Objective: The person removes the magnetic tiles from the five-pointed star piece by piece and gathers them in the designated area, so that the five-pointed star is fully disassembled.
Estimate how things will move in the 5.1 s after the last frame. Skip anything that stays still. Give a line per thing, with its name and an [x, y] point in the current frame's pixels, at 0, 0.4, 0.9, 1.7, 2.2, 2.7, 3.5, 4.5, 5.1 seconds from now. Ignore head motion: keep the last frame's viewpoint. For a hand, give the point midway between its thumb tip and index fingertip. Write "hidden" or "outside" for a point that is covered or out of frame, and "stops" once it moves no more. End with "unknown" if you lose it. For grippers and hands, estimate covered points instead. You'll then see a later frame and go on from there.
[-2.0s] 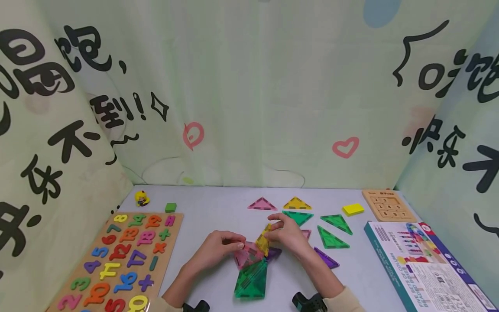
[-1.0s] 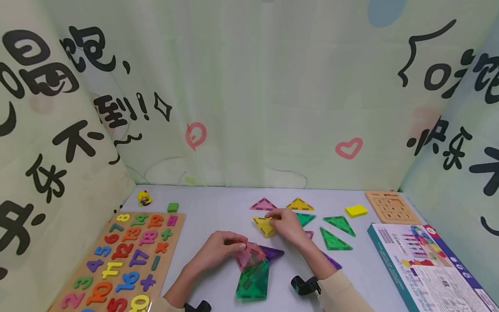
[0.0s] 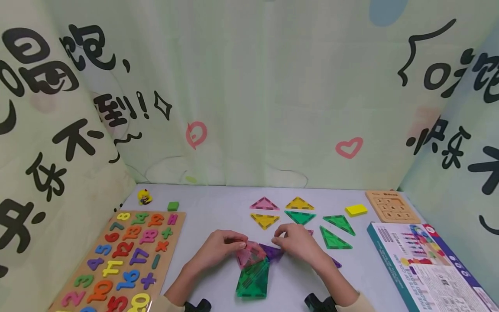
purple triangular magnetic tile: [271, 252] [267, 247] [267, 245] [269, 242] stops
pink triangular magnetic tile: [254, 252] [254, 252] [255, 252] [255, 255] [254, 257] [253, 255] [248, 246] [232, 208] [230, 208]
pink triangular magnetic tile: [243, 256] [243, 256] [243, 255] [243, 258] [242, 262] [241, 261] [239, 260] [240, 262] [241, 266]
teal triangular magnetic tile: [255, 289] [255, 289] [255, 289] [255, 289] [255, 289] [255, 289] [255, 289] [255, 299] [252, 299]
left hand: [254, 239] [253, 240] [254, 240] [253, 244] [252, 244] [251, 242] [246, 236] [231, 206] [252, 251]
right hand: [277, 237] [277, 240] [278, 236] [280, 233] [278, 231] [263, 245] [260, 259] stops

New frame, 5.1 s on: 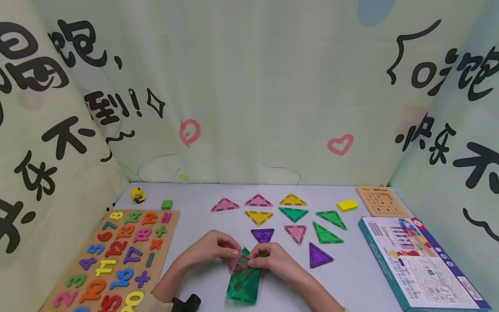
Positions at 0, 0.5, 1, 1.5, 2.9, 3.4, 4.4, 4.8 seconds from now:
pink triangular magnetic tile: [235, 262] [236, 261] [236, 259] [227, 224] stops
teal triangular magnetic tile: [246, 260] [245, 260] [245, 260] [244, 262] [240, 265] [237, 246] stops
green triangular magnetic tile: [240, 281] [239, 281] [238, 279] [238, 283] [239, 290] [237, 289] [234, 299] [236, 297]
teal triangular magnetic tile: [246, 293] [246, 292] [245, 290] [244, 296] [246, 301] [244, 301] [242, 309] [244, 310]
left hand: [247, 248] [242, 250] [240, 244] [230, 219] [245, 249] [235, 238] [242, 279] [240, 279]
right hand: [254, 257] [254, 257] [254, 257] [256, 262] [254, 266] [255, 271] [254, 273] [250, 282]

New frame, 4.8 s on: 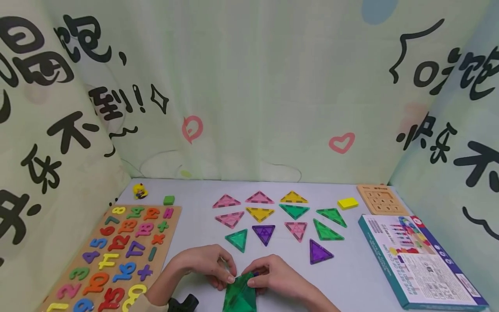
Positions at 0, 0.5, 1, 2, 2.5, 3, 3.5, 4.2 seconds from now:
green triangular magnetic tile: [237, 290] [239, 275] [204, 238] [200, 217] [194, 221] stops
teal triangular magnetic tile: [245, 303] [248, 290] [249, 292] [246, 285] [244, 274] [229, 259] [208, 239] [210, 231]
purple triangular magnetic tile: hidden hidden [246, 275] [245, 268] [247, 260] [250, 266] [247, 267] [237, 268]
left hand: [241, 274] [241, 266] [210, 230] [214, 227] [244, 269] [230, 258] [210, 240] [224, 242]
right hand: [251, 277] [257, 263] [257, 264] [257, 259] [258, 250] [257, 253] [255, 255] [245, 256]

